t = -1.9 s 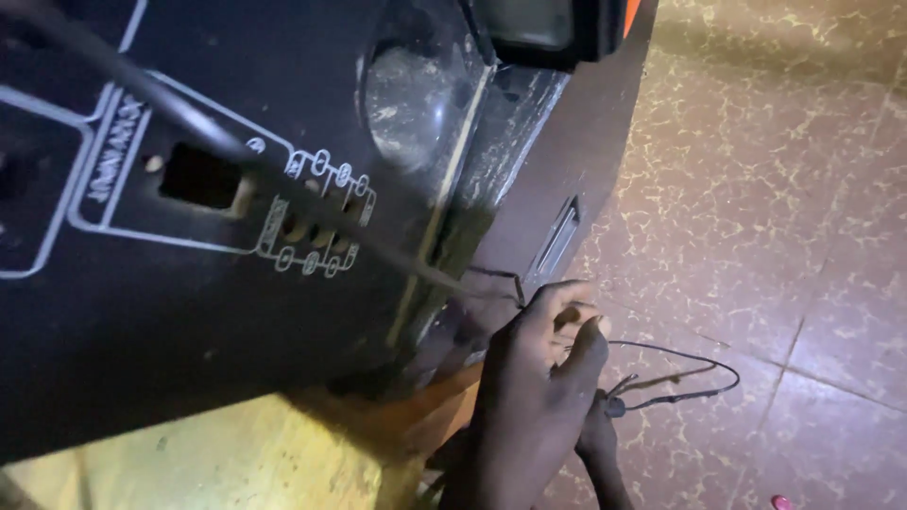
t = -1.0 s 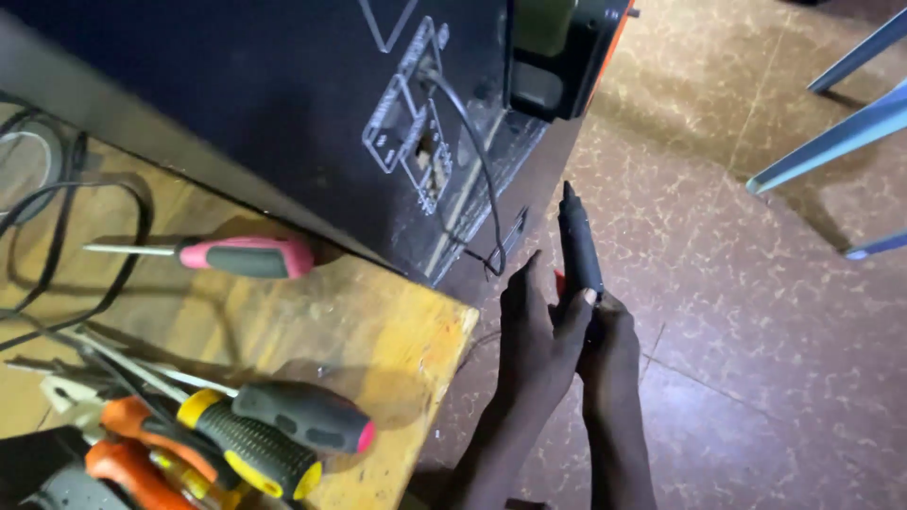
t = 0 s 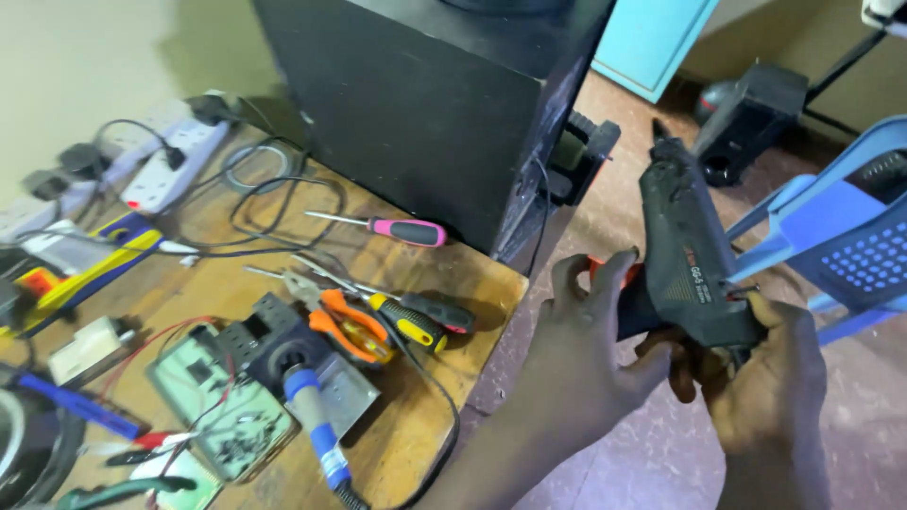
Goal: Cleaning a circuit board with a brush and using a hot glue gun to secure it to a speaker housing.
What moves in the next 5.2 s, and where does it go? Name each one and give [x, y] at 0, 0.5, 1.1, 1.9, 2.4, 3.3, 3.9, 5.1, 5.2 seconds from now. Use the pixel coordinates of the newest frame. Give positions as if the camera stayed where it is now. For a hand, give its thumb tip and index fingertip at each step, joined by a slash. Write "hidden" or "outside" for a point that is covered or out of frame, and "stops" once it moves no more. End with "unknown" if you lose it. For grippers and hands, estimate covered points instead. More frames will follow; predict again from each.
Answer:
black hot glue gun with red trigger: [689, 255] [435, 293] outside hidden outside outside outside hidden hidden
left hand: [665, 349]/[630, 260] [486, 409]/[396, 319] outside outside outside outside outside unknown
right hand: [760, 297]/[722, 302] [557, 378]/[434, 299] outside unknown

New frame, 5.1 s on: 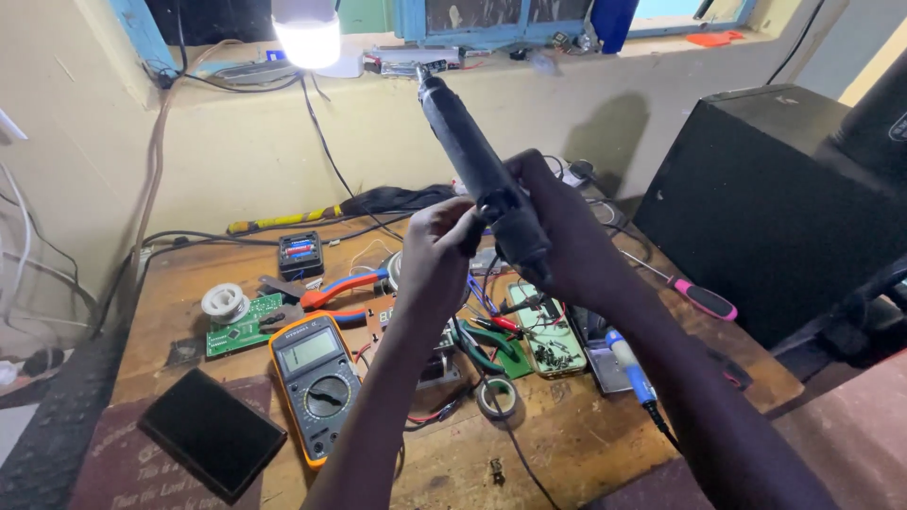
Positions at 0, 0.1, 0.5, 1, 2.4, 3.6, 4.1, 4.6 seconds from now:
black hot glue gun with red trigger: [482, 173] [480, 172] [674, 10] [665, 15] [537, 196] [585, 208] [589, 208] [591, 212]
left hand: [490, 207]/[504, 216] [481, 201]/[496, 206] [498, 237]/[495, 241] [353, 178]/[382, 192] [492, 226]/[482, 216] [481, 198]/[483, 192] stops
right hand: [500, 242]/[502, 186] [500, 232]/[498, 187] [623, 6]/outside [596, 57]/[616, 20] [494, 249]/[499, 222] [543, 237]/[558, 214] [544, 234]/[559, 212] [546, 243]/[560, 221]

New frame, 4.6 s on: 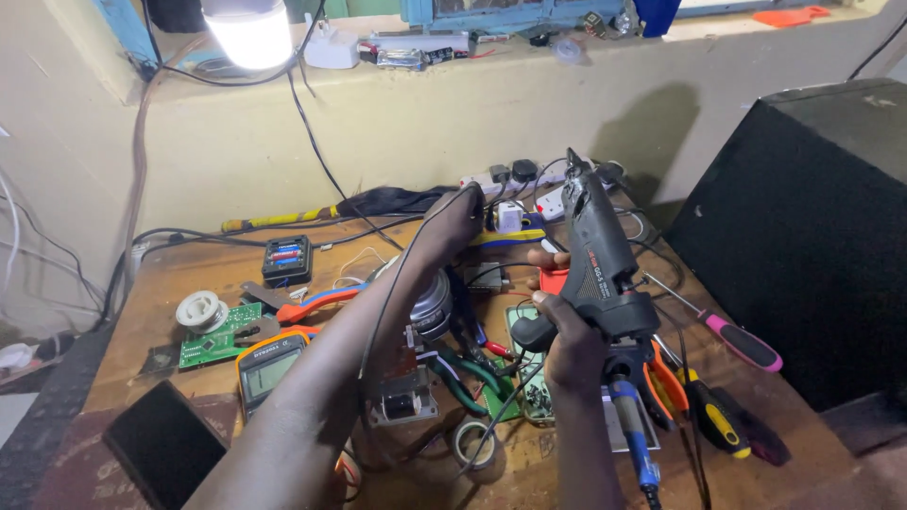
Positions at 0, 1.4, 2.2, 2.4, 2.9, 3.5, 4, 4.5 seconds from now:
black hot glue gun with red trigger: [598, 252] [391, 237] [509, 239] [468, 261] [501, 269] [435, 289] [410, 322] [379, 336]
brown circuit board with four-digit display: [411, 343] [411, 343] [354, 361] [356, 356] [390, 367] [376, 379] [360, 395] [360, 395]
left hand: [482, 220]/[480, 209] [364, 416]/[380, 313] [303, 396]/[303, 340] [304, 424]/[305, 353] [357, 446]/[356, 390] [322, 369]/[307, 326] [352, 248]/[368, 210] [312, 242]/[346, 222]
right hand: [536, 287]/[559, 258] [342, 292]/[358, 280] [447, 266]/[452, 286] [430, 288]/[432, 279] [460, 301]/[465, 295] [419, 327]/[436, 297] [386, 318]/[434, 296] [364, 360]/[393, 313]

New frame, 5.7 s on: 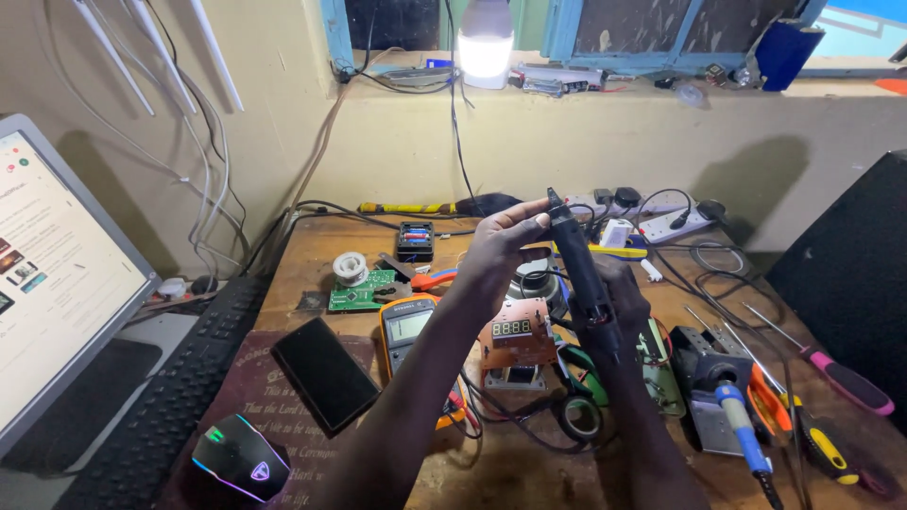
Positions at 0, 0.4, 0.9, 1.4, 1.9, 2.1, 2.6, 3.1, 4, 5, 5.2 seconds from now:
black hot glue gun with red trigger: [581, 272] [564, 274] [552, 277] [550, 277] [569, 272] [574, 272] [596, 262] [616, 258] [602, 250] stops
left hand: [553, 219]/[560, 198] [537, 221]/[547, 200] [519, 223]/[537, 201] [513, 224]/[533, 204] [529, 221]/[539, 199] [535, 219]/[543, 200] [546, 228]/[549, 203] [558, 233]/[554, 206] [582, 239]/[568, 235] [558, 237]/[558, 237] [556, 235]/[555, 239]
right hand: [582, 278]/[578, 270] [562, 281]/[570, 265] [550, 279]/[562, 265] [543, 290]/[560, 263] [557, 285]/[571, 267] [549, 291]/[571, 271] [557, 285]/[569, 267] [578, 281]/[588, 270] [593, 268]/[588, 271] [587, 264]/[580, 272] [586, 266]/[578, 274]

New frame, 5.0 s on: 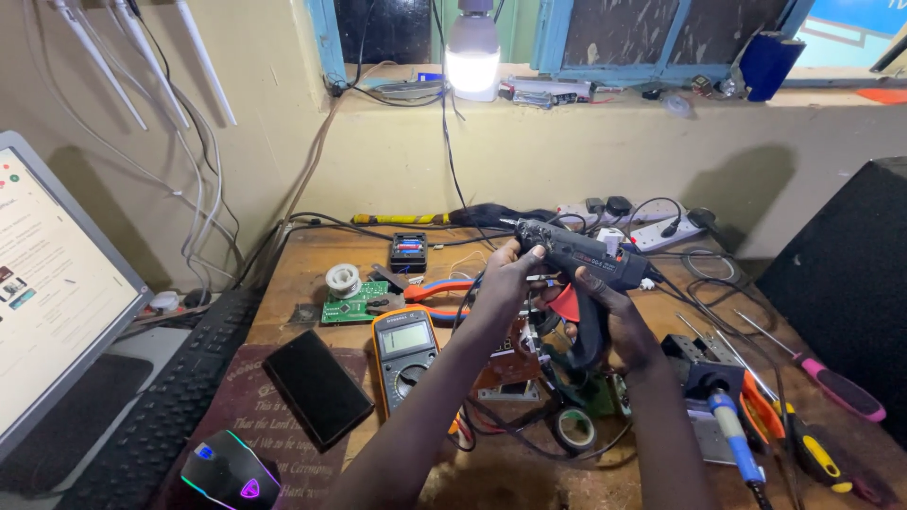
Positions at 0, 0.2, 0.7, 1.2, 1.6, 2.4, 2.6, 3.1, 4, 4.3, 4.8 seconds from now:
black hot glue gun with red trigger: [587, 261] [586, 261] [578, 260] [558, 271] [530, 278] [541, 280] [546, 278] [571, 267] [683, 256] [698, 262] [712, 267]
left hand: [543, 249]/[544, 249] [541, 246]/[541, 250] [530, 228]/[539, 240] [541, 226]/[543, 219] [538, 262]/[541, 212] [551, 260]/[544, 223] [554, 261]/[545, 224] [565, 221]/[547, 207] [612, 331]/[597, 292] [581, 330]/[580, 301] [574, 321]/[578, 318]
right hand: [572, 275]/[566, 283] [572, 277]/[564, 285] [561, 301]/[567, 295] [548, 309]/[562, 271] [528, 298]/[555, 269] [531, 303]/[559, 269] [535, 304]/[559, 270] [560, 296]/[570, 266] [652, 244]/[641, 256] [661, 255]/[653, 256] [665, 264]/[668, 255]

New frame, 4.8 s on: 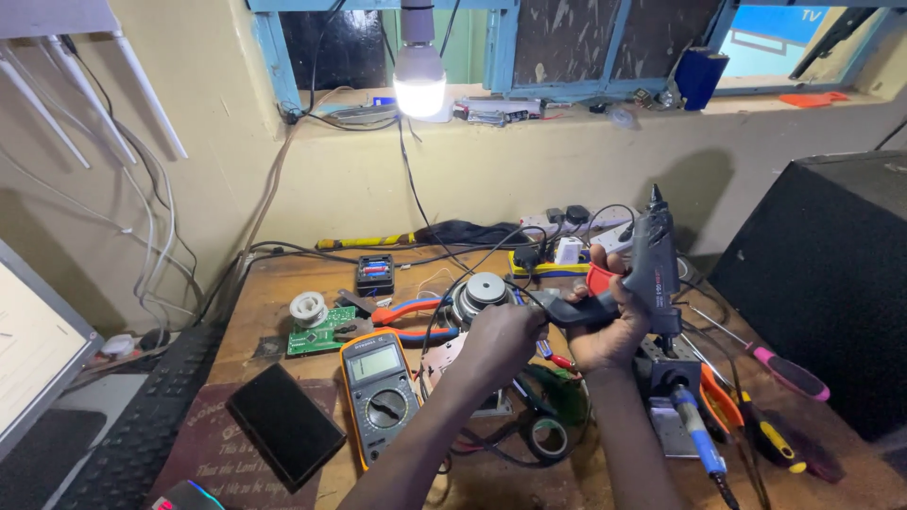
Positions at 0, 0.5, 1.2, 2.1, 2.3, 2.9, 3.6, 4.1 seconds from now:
black hot glue gun with red trigger: [655, 269] [642, 263] [608, 194] [792, 175] [756, 154] [510, 223] [400, 284] [342, 300]
left hand: [538, 330]/[542, 327] [497, 310]/[511, 302] [447, 302]/[459, 292] [534, 255]/[530, 230] [504, 267]/[511, 243] [406, 186]/[448, 171] [327, 183]/[343, 197] [236, 167]/[257, 199]
right hand: [613, 270]/[616, 261] [598, 277]/[593, 262] [561, 189]/[574, 180] [701, 166]/[673, 184] [668, 170]/[648, 184] [515, 273]/[509, 260] [499, 281]/[485, 236] [529, 351]/[530, 339]

